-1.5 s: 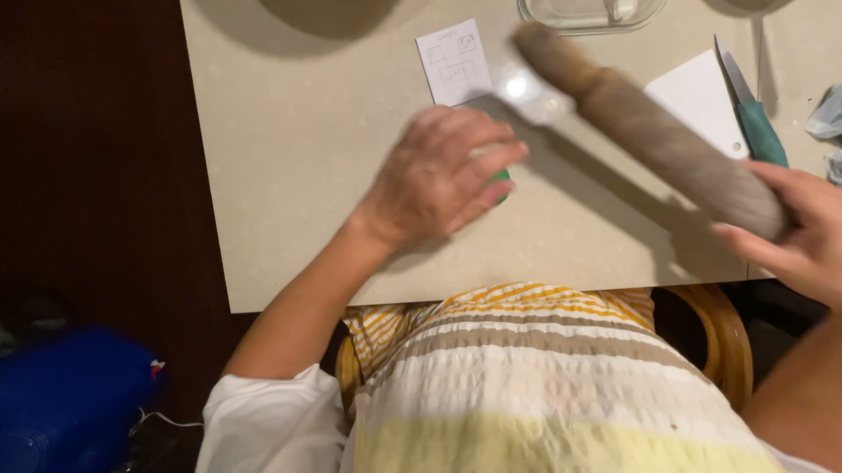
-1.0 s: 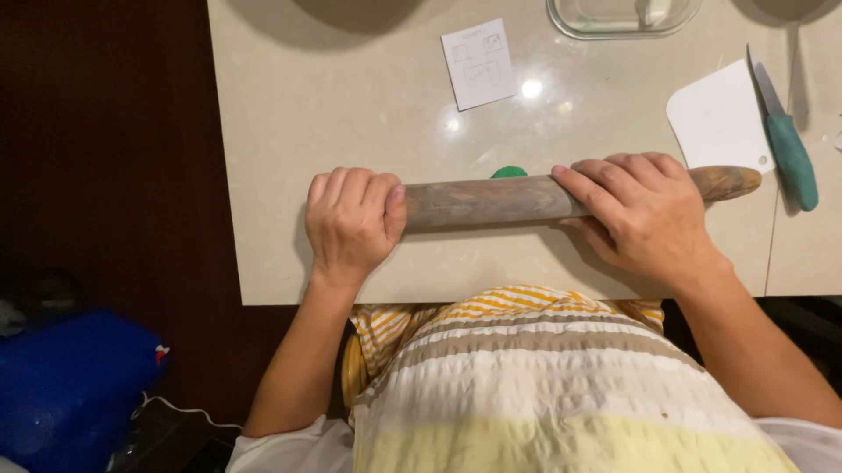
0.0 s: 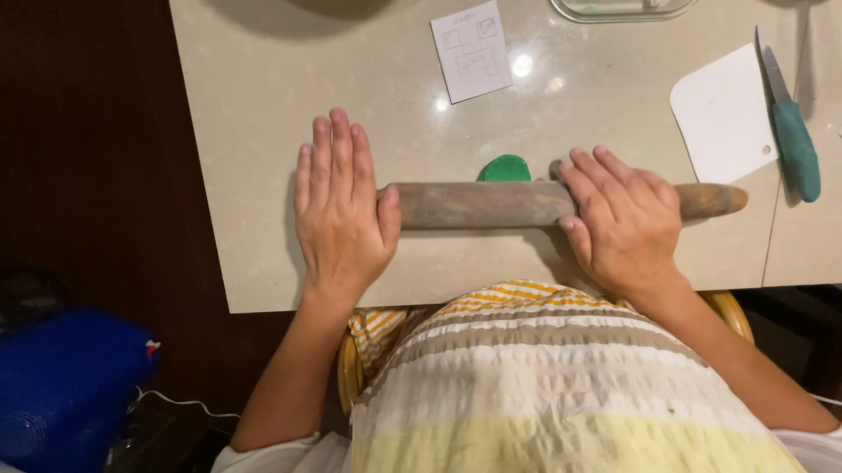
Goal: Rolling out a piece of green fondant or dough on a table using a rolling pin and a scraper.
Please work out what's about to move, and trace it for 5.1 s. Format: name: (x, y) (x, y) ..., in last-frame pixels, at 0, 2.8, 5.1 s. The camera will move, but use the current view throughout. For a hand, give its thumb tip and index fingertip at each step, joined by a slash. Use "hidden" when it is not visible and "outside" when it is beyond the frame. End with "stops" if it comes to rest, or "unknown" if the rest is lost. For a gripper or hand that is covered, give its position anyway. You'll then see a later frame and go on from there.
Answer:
wooden rolling pin: (513, 205) (819, 147) hidden
green fondant piece: (505, 175) (509, 204) (503, 194)
left hand: (390, 186)/(355, 123) (505, 201)/(507, 181) outside
right hand: (561, 211)/(565, 165) (787, 237)/(792, 230) unknown

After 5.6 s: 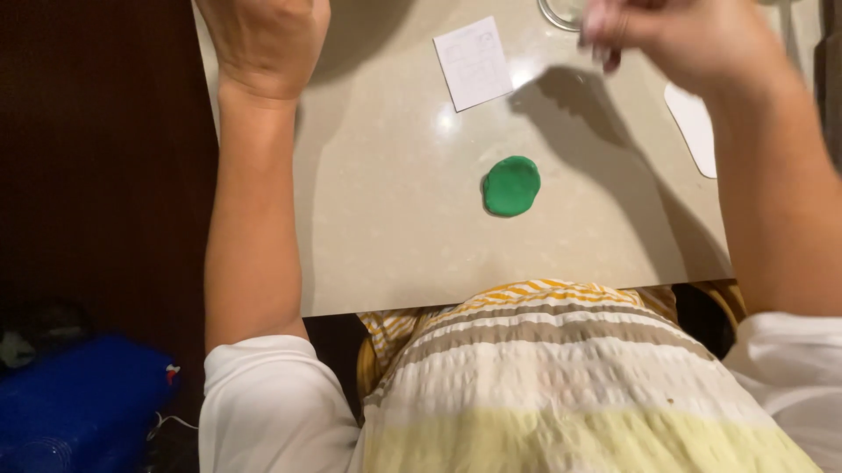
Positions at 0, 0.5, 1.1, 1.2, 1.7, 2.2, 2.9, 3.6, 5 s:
green fondant piece: (510, 187) (510, 187) (509, 183) (510, 187) (510, 191) (507, 195) (495, 204) (447, 222) (456, 198)
white plastic scraper: (695, 129) (695, 129) (695, 129) (695, 129) (695, 129) (700, 103) (569, 158) (545, 167) (507, 192)
knife with teal handle: hidden (797, 111) (797, 111) (797, 111) (778, 83) (812, 59) (801, 103) stops
right hand: (598, 13)/(597, 18) (579, 123)/(573, 117) (558, 149)/(550, 139) (564, 154)/(553, 143) (777, 151)/(782, 123) (660, 140)/(740, 88) (554, 165)/(590, 137) (536, 166)/(570, 140) (495, 188)/(523, 153)

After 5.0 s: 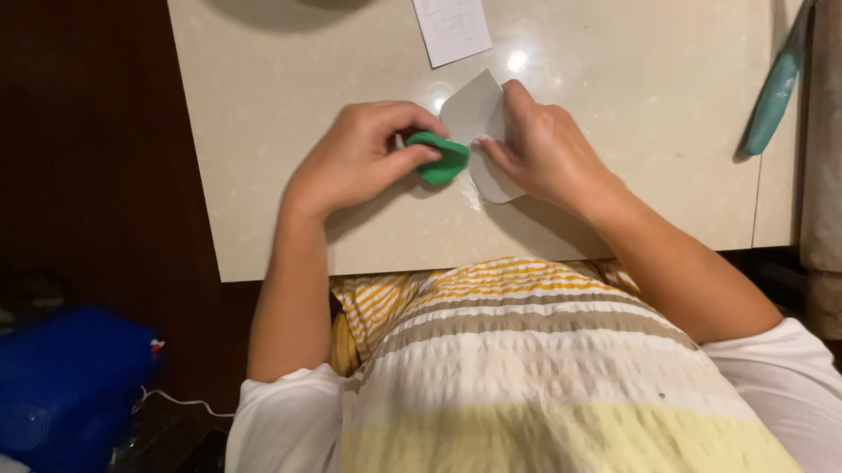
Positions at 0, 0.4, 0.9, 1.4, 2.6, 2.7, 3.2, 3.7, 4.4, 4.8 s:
green fondant piece: (441, 156) (442, 191) (457, 180) (463, 139) (461, 171) (464, 172) (483, 149) (495, 163) (535, 127) (488, 141)
white plastic scraper: (482, 131) (476, 125) (500, 150) (538, 120) (657, 67) stops
left hand: (433, 152)/(442, 133) (426, 188)/(434, 167) (441, 173)/(447, 156) (489, 143)/(464, 113) (484, 227)/(477, 185) (496, 240)/(483, 182) (502, 220)/(495, 155) (464, 230)/(457, 167) (522, 149)/(511, 101) (457, 156)/(478, 125)
right hand: (480, 146)/(509, 109) (480, 139)/(507, 100) (499, 157)/(536, 135) (552, 117)/(578, 110) (651, 128)/(672, 93) (621, 141)/(653, 89) (548, 178)/(538, 141) (518, 190)/(495, 151) (576, 98)/(542, 106) (522, 165)/(509, 136)

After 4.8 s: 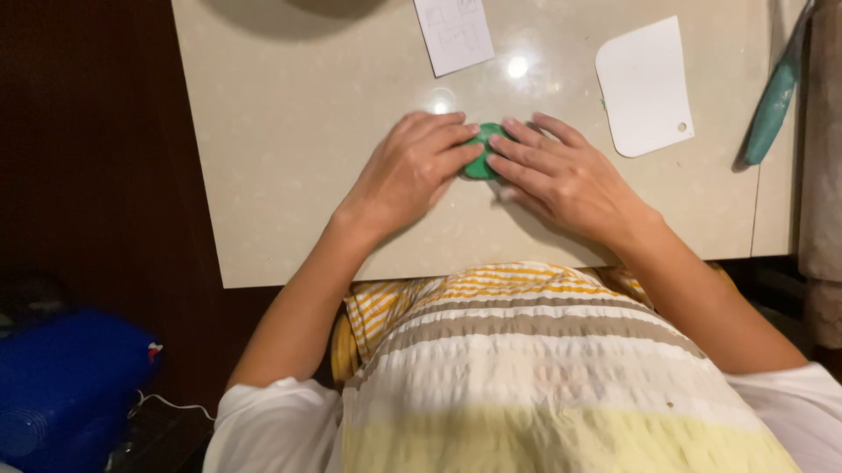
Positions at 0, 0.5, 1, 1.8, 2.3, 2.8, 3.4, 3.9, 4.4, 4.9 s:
wooden rolling pin: (822, 158) (818, 137) (727, 190) (517, 153) (522, 157) (520, 159) (515, 173) (513, 119) (569, 175) (557, 177)
green fondant piece: (484, 151) (494, 155) (491, 142) (491, 142) (491, 142) (491, 142) (491, 142) (491, 142) (491, 142) (503, 163)
left hand: (454, 166)/(475, 137) (521, 235)/(524, 142) (448, 180)/(444, 122) (384, 139)/(378, 146) (381, 146)/(365, 102) (377, 143)/(354, 91) (377, 164)/(340, 112) (366, 84)/(331, 35) (381, 139)/(386, 99) (504, 145)/(501, 124)
right hand: (518, 176)/(505, 148) (799, 169)/(817, 194) (704, 237)/(740, 182) (599, 130)/(596, 132) (591, 141)/(586, 114) (580, 142)/(584, 99) (565, 177)/(585, 128) (561, 83)/(572, 42) (643, 187)/(647, 158) unknown

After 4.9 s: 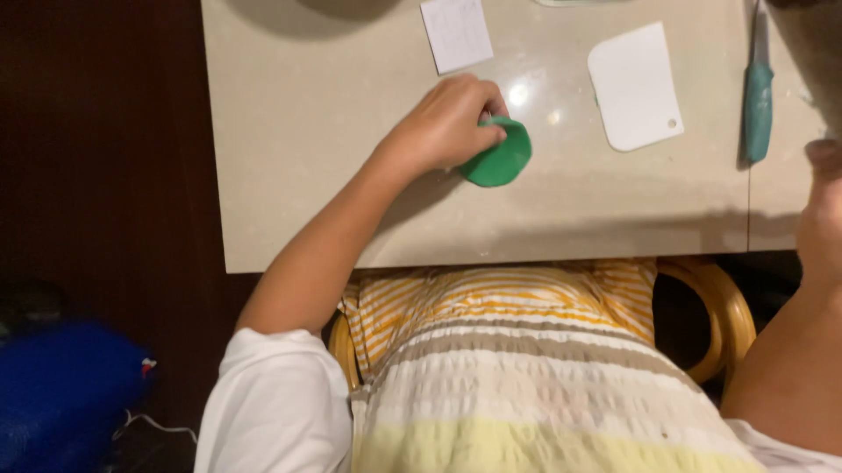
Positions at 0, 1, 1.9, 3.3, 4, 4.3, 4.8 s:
wooden rolling pin: (548, 160) (522, 160) (523, 156) hidden (525, 165) (530, 126) (529, 151)
green fondant piece: (497, 152) (492, 131) (492, 131) (515, 185) (503, 120) (503, 120) (507, 134)
left hand: (498, 132)/(495, 113) (400, 140)/(389, 144) (394, 124)/(381, 75) (509, 175)/(509, 137) (419, 144)/(411, 144) (423, 72)/(408, 80) (429, 122)/(410, 85)

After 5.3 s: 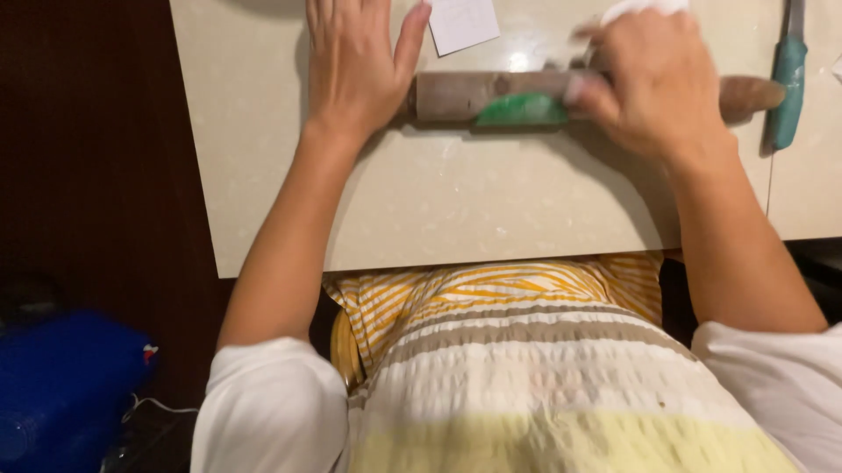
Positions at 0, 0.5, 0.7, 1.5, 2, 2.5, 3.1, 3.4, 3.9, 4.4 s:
wooden rolling pin: (546, 97) (545, 122) (549, 114) (738, 69) (807, 106) outside outside outside outside outside
green fondant piece: (522, 110) (526, 155) (518, 165) (503, 149) (504, 156) (517, 148) (505, 133) stops
white plastic scraper: (647, 8) (647, 8) (647, 8) (647, 8) (647, 8) (647, 8) (647, 8) (647, 8) (647, 8) (653, 77)
left hand: (418, 22)/outside (494, 160)/(506, 145) (485, 192)/(495, 186) (480, 211)/(492, 152) (492, 205)/(490, 120) (517, 189)/(514, 90) (488, 185)/(485, 96) (495, 186)/(496, 107) (467, 60)/outside (464, 74)/(435, 3)
right hand: (606, 65)/(611, 25) (560, 171)/(580, 98) (576, 158)/(583, 109) (762, 104)/(739, 106) unknown

